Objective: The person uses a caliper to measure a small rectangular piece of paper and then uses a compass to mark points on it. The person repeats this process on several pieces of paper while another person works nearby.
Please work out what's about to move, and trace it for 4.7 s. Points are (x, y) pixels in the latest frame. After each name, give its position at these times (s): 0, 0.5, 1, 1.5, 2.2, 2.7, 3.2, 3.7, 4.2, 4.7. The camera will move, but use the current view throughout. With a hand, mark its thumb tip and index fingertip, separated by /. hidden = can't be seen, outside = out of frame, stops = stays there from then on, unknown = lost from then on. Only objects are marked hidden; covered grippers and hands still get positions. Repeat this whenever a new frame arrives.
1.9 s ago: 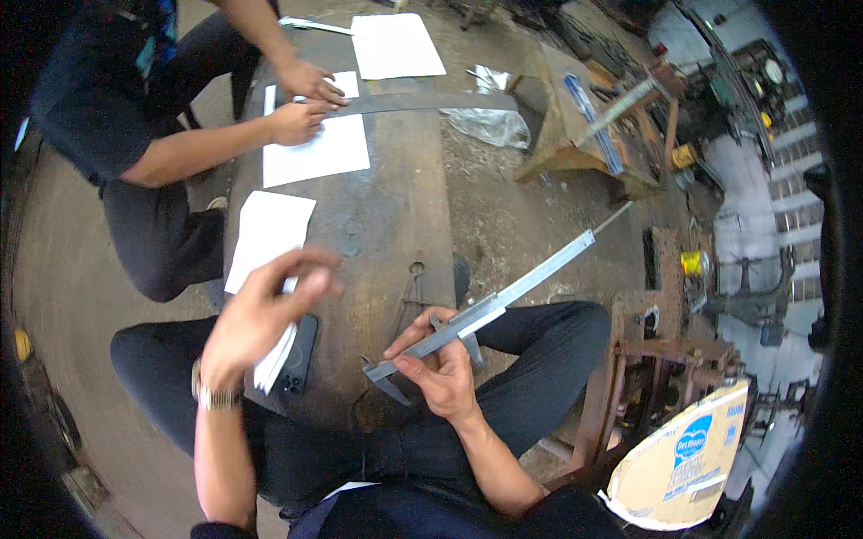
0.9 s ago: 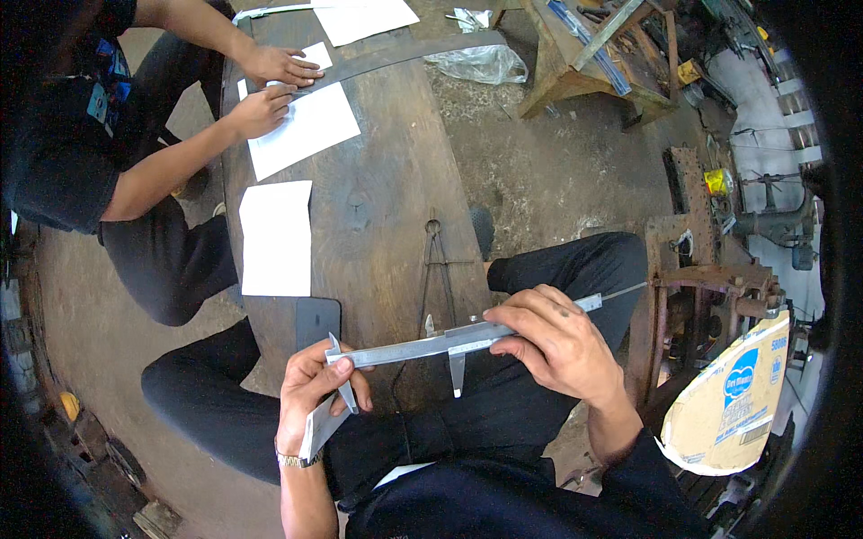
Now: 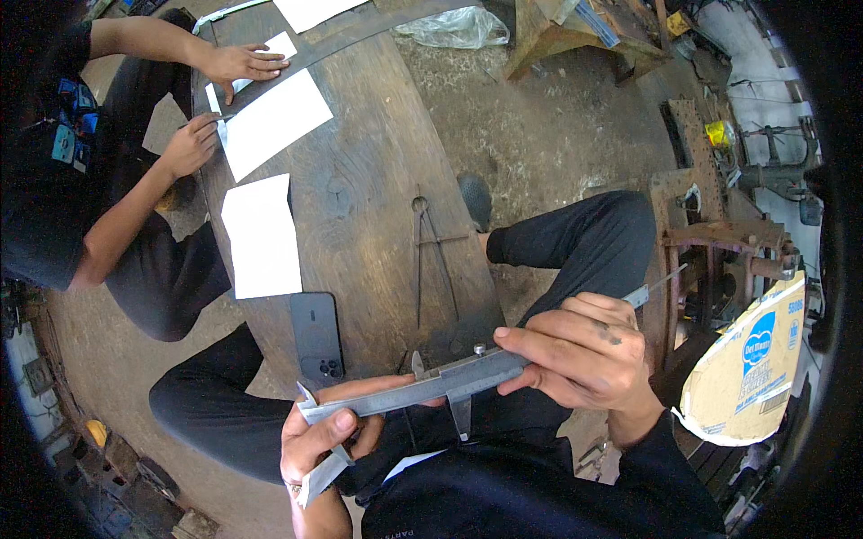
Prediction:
steel vernier caliper: (472, 375) (474, 387) (478, 394) (482, 397) (480, 400) (479, 398) (477, 400) stops
small folded white paper: (325, 476) (326, 483) (325, 493) (329, 494) (326, 495) stops
left hand: (341, 414)/(390, 373) (339, 434)/(393, 386) (337, 443)/(393, 395) (339, 447)/(395, 397) (338, 449)/(391, 400) (329, 445)/(387, 400) (327, 448)/(387, 403) (328, 453)/(390, 407) stops
right hand: (507, 384)/(504, 332) (509, 394)/(511, 343) (515, 400)/(512, 350) (517, 404)/(516, 353) (515, 406)/(512, 356) (517, 405)/(516, 350) (517, 409)/(505, 355) (513, 415)/(498, 364) (501, 423)/(489, 366) (500, 423)/(493, 360)

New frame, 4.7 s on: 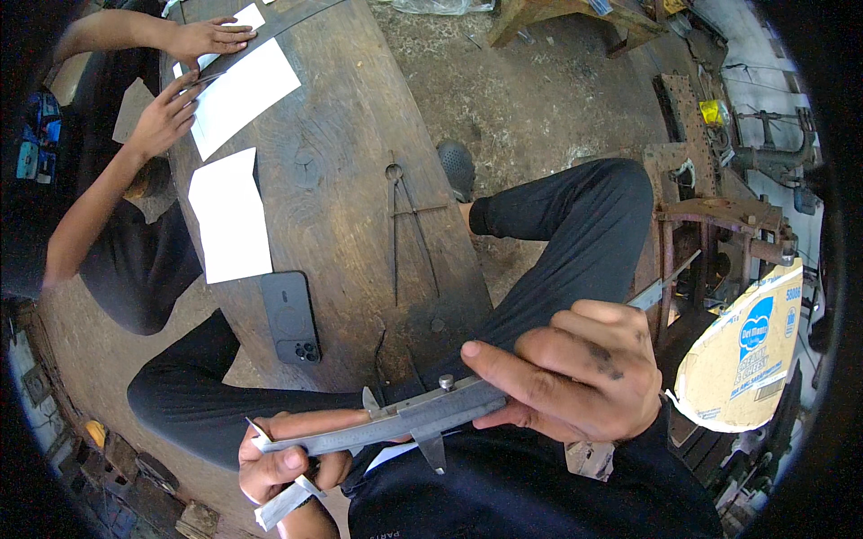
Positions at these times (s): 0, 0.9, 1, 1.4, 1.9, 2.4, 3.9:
steel vernier caliper: (454, 404) (444, 408) (443, 415) (453, 408) (451, 393) (478, 194) (357, 288)
small folded white paper: (286, 503) (316, 511) (314, 511) (316, 509) (317, 498) (297, 335) (335, 187)
left hand: (288, 457)/(356, 407) (365, 465)/(389, 405) (367, 468)/(389, 409) (369, 460)/(397, 403) (364, 435)/(395, 388) (254, 272)/(288, 259) (317, 220)/(311, 190)
right hand: (482, 422)/(470, 354) (456, 409)/(479, 378) (455, 409)/(480, 374) (491, 399)/(477, 376) (461, 388)/(467, 362) (522, 219)/(527, 185) (365, 292)/(348, 292)

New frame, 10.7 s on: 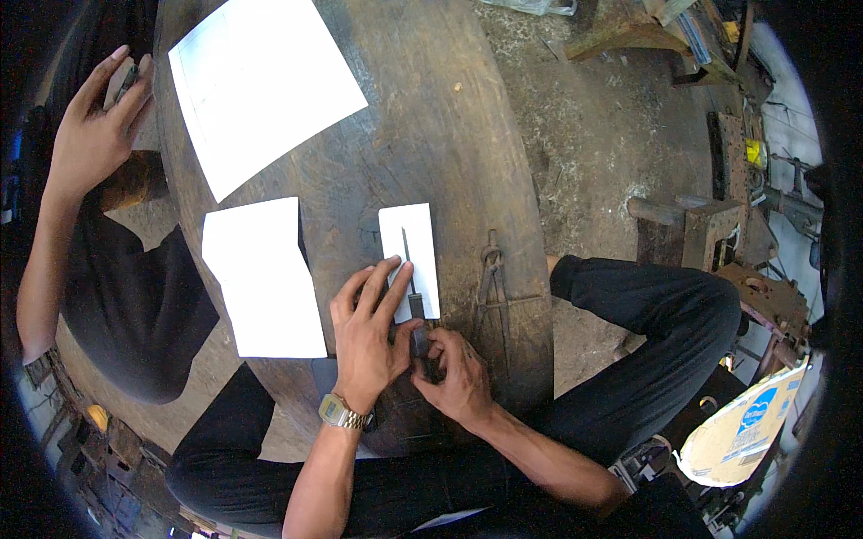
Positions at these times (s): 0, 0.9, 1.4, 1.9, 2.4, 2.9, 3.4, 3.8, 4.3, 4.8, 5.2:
steel vernier caliper: (422, 349) (423, 348) (423, 347) (423, 347) (422, 347) (426, 366) stops
dark metal divider compass: (492, 299) (492, 299) (492, 299) (492, 299) (492, 299) (492, 299) (490, 298) (498, 297) (613, 258) (527, 170) (501, 165)
right hand: (417, 369)/(430, 334) (420, 370)/(432, 333) (419, 369)/(432, 332) (418, 371)/(432, 332) (418, 372)/(434, 332) (465, 355)/(477, 332) (505, 341)/(517, 321) (513, 342)/(516, 333) (542, 301)/(568, 263) (437, 208)/(453, 181) (428, 204)/(433, 179)

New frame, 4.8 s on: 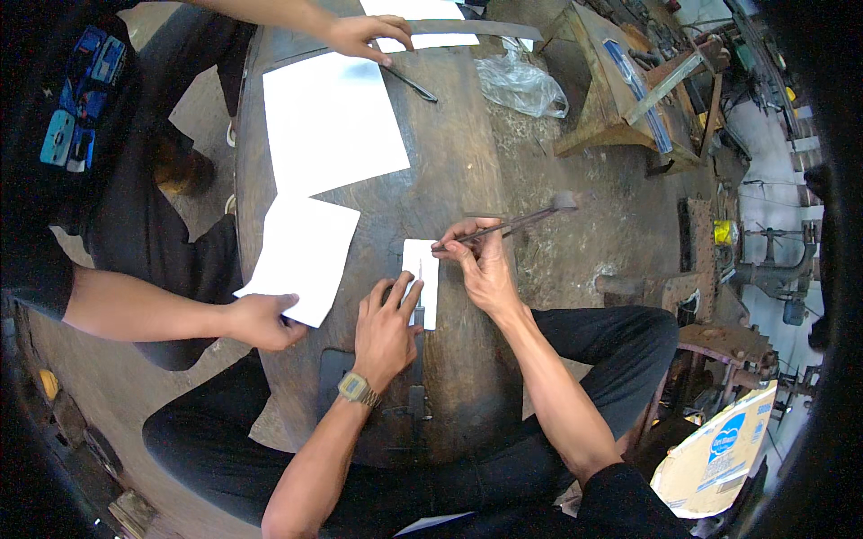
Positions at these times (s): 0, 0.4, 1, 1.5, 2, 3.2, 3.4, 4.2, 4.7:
dark metal divider compass: (510, 224) (492, 221) (512, 207) (524, 258) (499, 263) (547, 222) (511, 223) (476, 208) (472, 209)
right hand: (446, 245)/(460, 227) (438, 243)/(445, 225) (480, 268)/(485, 253) (490, 307)/(500, 289) (535, 304)/(517, 277) (483, 251)/(508, 233) (458, 249)/(468, 234) (446, 242)/(444, 232) (445, 242)/(442, 233)

